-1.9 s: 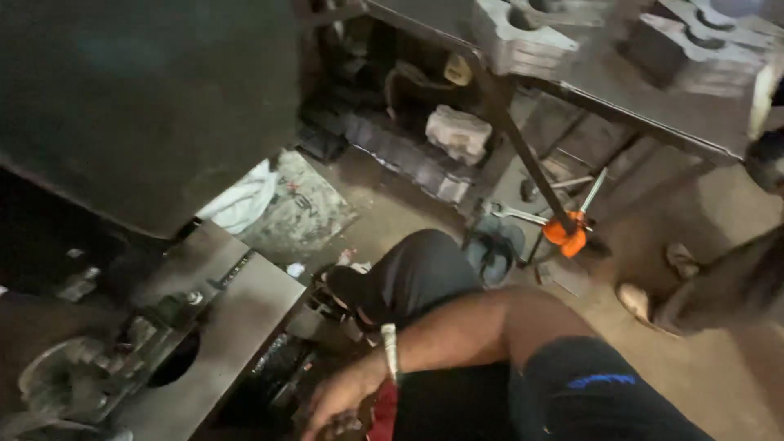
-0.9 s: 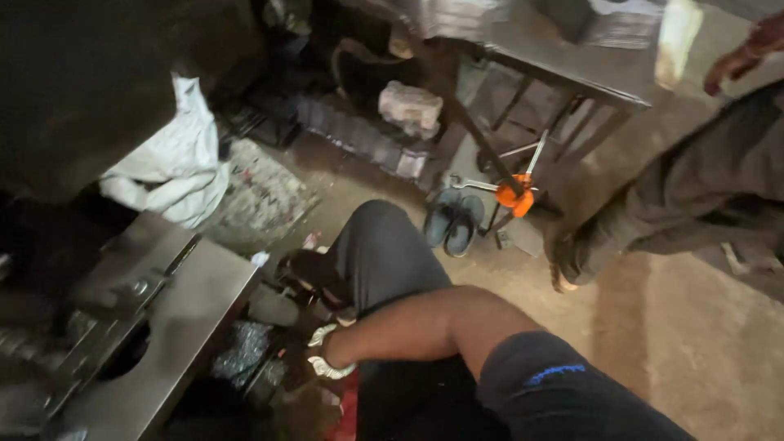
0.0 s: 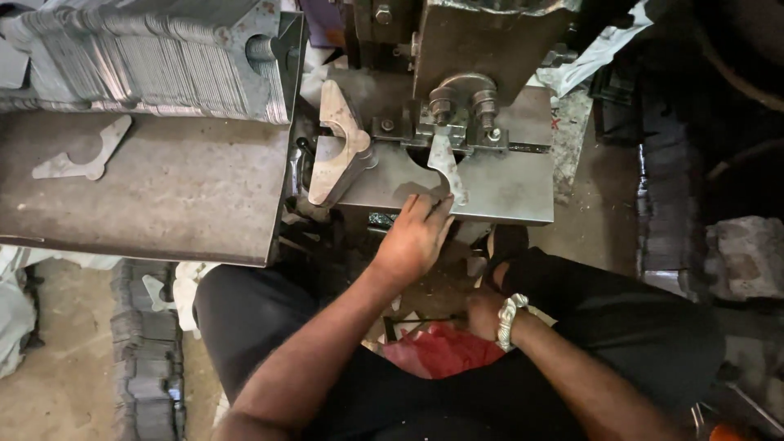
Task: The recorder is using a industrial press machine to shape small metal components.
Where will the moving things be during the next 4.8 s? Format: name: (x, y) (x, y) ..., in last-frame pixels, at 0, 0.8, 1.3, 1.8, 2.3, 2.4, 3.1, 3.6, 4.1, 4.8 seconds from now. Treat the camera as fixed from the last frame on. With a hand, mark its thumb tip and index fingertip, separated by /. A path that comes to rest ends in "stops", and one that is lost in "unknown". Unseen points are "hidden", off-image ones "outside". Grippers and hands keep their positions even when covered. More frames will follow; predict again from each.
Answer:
flat notched metal plate: (451, 178) (434, 180) (428, 192) (425, 212) (424, 196) (424, 188) (437, 204) (521, 164) (496, 146) (496, 146)
flat notched metal plate: (350, 141) (350, 141) (350, 141) (350, 141) (350, 141) (350, 141) (426, 180) (437, 177) (438, 177) (443, 192)
left hand: (450, 223)/(449, 197) (449, 217)/(449, 192) (453, 214)/(452, 188) (351, 194)/(322, 160) (327, 191)/(313, 161) (324, 192)/(313, 162) (412, 236)/(419, 210) (436, 224)/(437, 195) (438, 222)/(438, 193) (331, 184)/(312, 153)
right hand: (443, 326)/(435, 309) (437, 308)/(433, 285) (484, 215)/(474, 186) (442, 201)/(434, 203) (447, 186)/(436, 193) (447, 180)/(436, 187) (462, 187)/(453, 185) (532, 149)/(529, 145) (488, 172)/(484, 152) (442, 184)/(436, 196)

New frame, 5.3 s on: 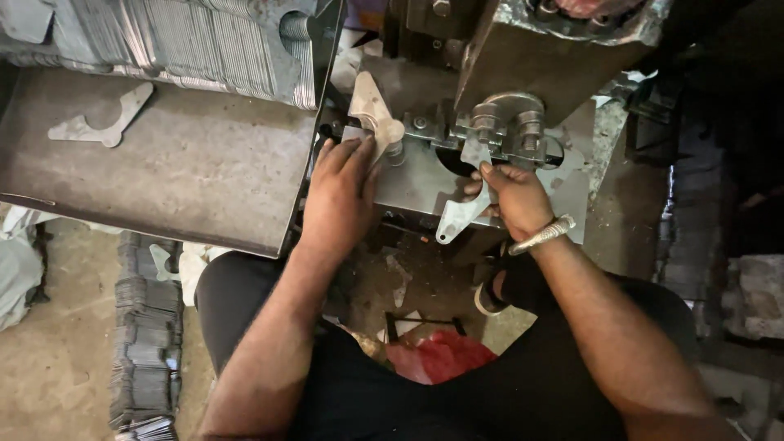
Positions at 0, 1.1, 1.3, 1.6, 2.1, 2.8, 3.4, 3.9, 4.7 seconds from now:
flat notched metal plate: (484, 187) (575, 161) (572, 154) (572, 154) (572, 154) (572, 154) hidden hidden hidden
flat notched metal plate: (383, 126) (489, 181) (487, 180) (490, 173) (478, 197) (480, 188) (575, 178) (575, 150) (575, 150)
flat notched metal plate: hidden (379, 137) (379, 137) (379, 137) (379, 137) (442, 165) (488, 179) (484, 175) (484, 202)
left hand: (377, 170)/(371, 139) (469, 231)/(478, 211) (477, 227)/(480, 202) (482, 223)/(486, 196) (377, 168)/(365, 144) (420, 197)/(418, 163) (480, 218)/(481, 193) (474, 220)/(476, 193) (389, 165)/(374, 138)
right hand: (485, 166)/(474, 177) (575, 147)/(584, 145) (576, 153)/(584, 142) (493, 217)/(484, 179) (483, 184)/(471, 192) (487, 169)/(476, 173) (589, 166)/(585, 167) (572, 154)/(575, 150) (485, 190)/(476, 199)

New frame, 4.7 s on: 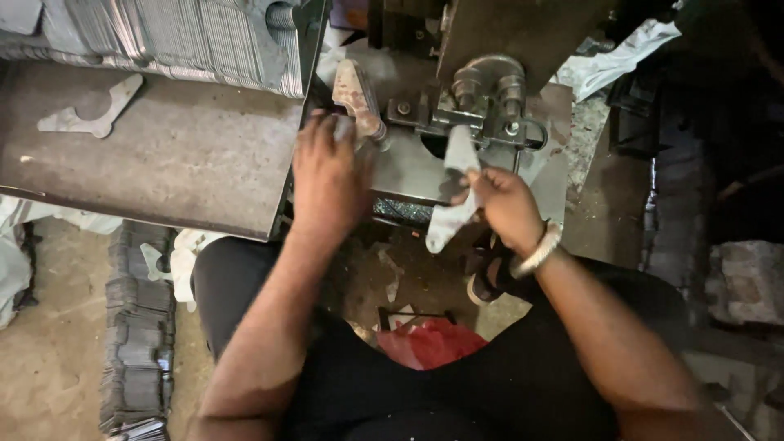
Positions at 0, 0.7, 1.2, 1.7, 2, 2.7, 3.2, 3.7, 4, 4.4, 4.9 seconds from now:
flat notched metal plate: (467, 189) (465, 173) (497, 191) (558, 153) (556, 138) (556, 138) (556, 138) (556, 138) (556, 138) (556, 138) hidden
flat notched metal plate: (361, 115) (361, 115) (365, 115) (400, 126) (474, 174) (470, 162) (459, 160) (464, 175) (467, 173) (471, 176) (563, 149)
flat notched metal plate: hidden hidden hidden (366, 117) (366, 117) (366, 117) (366, 117) (366, 117) (366, 117) (448, 161) (482, 155)
left hand: (373, 153)/(357, 127) (361, 152)/(362, 128) (362, 145)/(354, 123) (379, 162)/(384, 135) (448, 221)/(459, 197) (459, 208)/(466, 184) (469, 206)/(465, 188) (358, 159)/(355, 130) (356, 160)/(356, 127) (423, 196)/(430, 175) (466, 199)/(473, 170)
right hand: (468, 178)/(460, 188) (467, 153)/(457, 164) (504, 180)/(494, 186) (562, 135)/(566, 137) (557, 133)/(569, 128) (499, 171)/(490, 154) (477, 203)/(464, 174) (469, 155)/(459, 164) (471, 154)/(460, 163) (481, 164)/(474, 168) (571, 138)/(569, 137)

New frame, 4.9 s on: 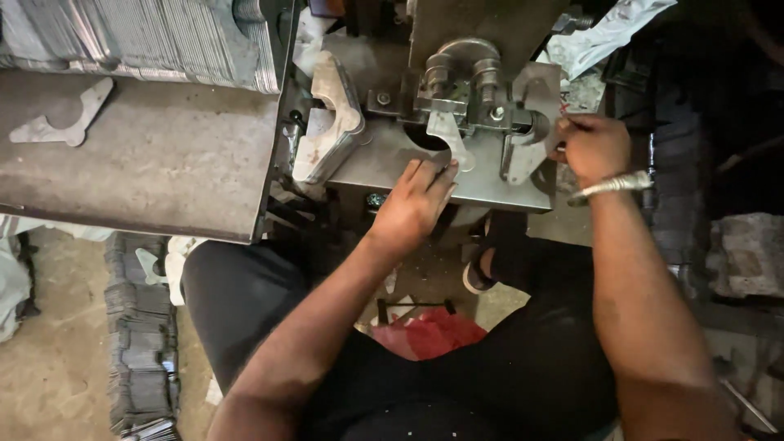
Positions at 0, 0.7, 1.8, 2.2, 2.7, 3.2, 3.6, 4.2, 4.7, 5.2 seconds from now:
flat notched metal plate: (458, 148) (448, 147) (449, 164) (453, 181) (541, 125) (535, 119) (535, 119) (535, 119) (535, 119) hidden
flat notched metal plate: (343, 116) (343, 116) (343, 116) (444, 158) (451, 149) (454, 148) (437, 179) (450, 161) (449, 160) (552, 147)
flat notched metal plate: hidden hidden hidden (340, 118) (340, 118) (340, 118) (340, 118) (340, 118) (430, 154) (459, 146)
left hand: (451, 192)/(456, 162) (451, 194)/(453, 171) (342, 149)/(336, 119) (426, 199)/(431, 176) (445, 196)/(448, 168) (448, 195)/(450, 168) (434, 198)/(432, 167) (337, 153)/(330, 125) (413, 202)/(418, 177) (451, 191)/(452, 163)
right hand: (559, 120)/(558, 119) (472, 182)/(458, 151) (456, 138)/(446, 150) (469, 153)/(465, 158) (552, 107)/(553, 105) (500, 154)/(497, 131) (458, 197)/(446, 177) (454, 141)/(446, 151) (456, 141)/(452, 149) (561, 129)/(559, 129)

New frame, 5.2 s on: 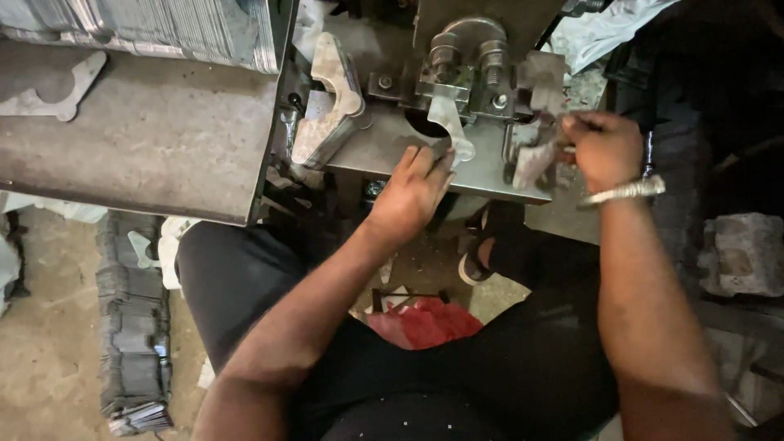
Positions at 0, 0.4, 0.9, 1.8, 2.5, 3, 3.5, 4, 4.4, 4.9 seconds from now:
flat notched metal plate: (551, 137) (542, 103) (542, 103) (542, 103) (542, 103) hidden hidden hidden hidden hidden
flat notched metal plate: (457, 135) (450, 140) (452, 138) (449, 149) (535, 163) (543, 118) (546, 109) stops
flat notched metal plate: (342, 99) (342, 99) (342, 99) (342, 99) (453, 143) (454, 139) (453, 137) (451, 160) (446, 150) (454, 168)
flat notched metal plate: hidden hidden hidden hidden (346, 105) (346, 105) (346, 105) (346, 105) (346, 105) (446, 141)
left hand: (448, 182)/(450, 153) (439, 188)/(444, 159) (446, 188)/(447, 168) (336, 140)/(330, 110) (444, 184)/(445, 157) (446, 187)/(446, 161) (452, 188)/(452, 156) (337, 146)/(322, 115) (335, 140)/(328, 114) (423, 189)/(429, 162)
right hand: (561, 120)/(558, 119) (554, 101)/(563, 94) (457, 187)/(447, 150) (449, 127)/(440, 138) (544, 148)/(540, 146) (552, 106)/(557, 101) (469, 185)/(455, 153) (455, 138)/(448, 151) (448, 127)/(441, 139) (471, 146)/(465, 148)

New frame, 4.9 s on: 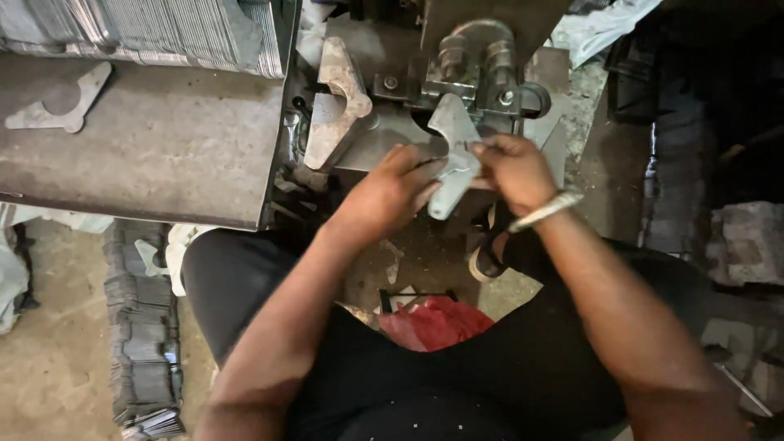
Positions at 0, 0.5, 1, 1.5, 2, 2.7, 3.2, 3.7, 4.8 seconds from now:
flat notched metal plate: (466, 168) (559, 119) (554, 102) (554, 102) (554, 102) (554, 102) hidden hidden hidden
flat notched metal plate: (457, 141) (466, 140) (467, 141) (439, 161) (465, 151) (485, 171) (549, 118) (555, 114) (555, 114)
flat notched metal plate: (353, 103) (353, 103) (353, 103) (353, 103) (353, 103) (456, 139) (462, 140) (465, 140) (459, 153)
left hand: (435, 188)/(442, 162) (453, 191)/(458, 160) (459, 188)/(462, 160) (419, 177)/(407, 135) (346, 136)/(338, 112) (442, 186)/(450, 160) (451, 190)/(457, 167) (458, 189)/(461, 162) (338, 144)/(336, 119)
right hand: (482, 145)/(475, 147) (568, 101)/(569, 98) (531, 139)/(535, 118) (462, 178)/(457, 172) (462, 127)/(454, 139) (501, 150)/(495, 150) (565, 99)/(569, 94) (487, 174)/(477, 140) (461, 129)/(454, 141)

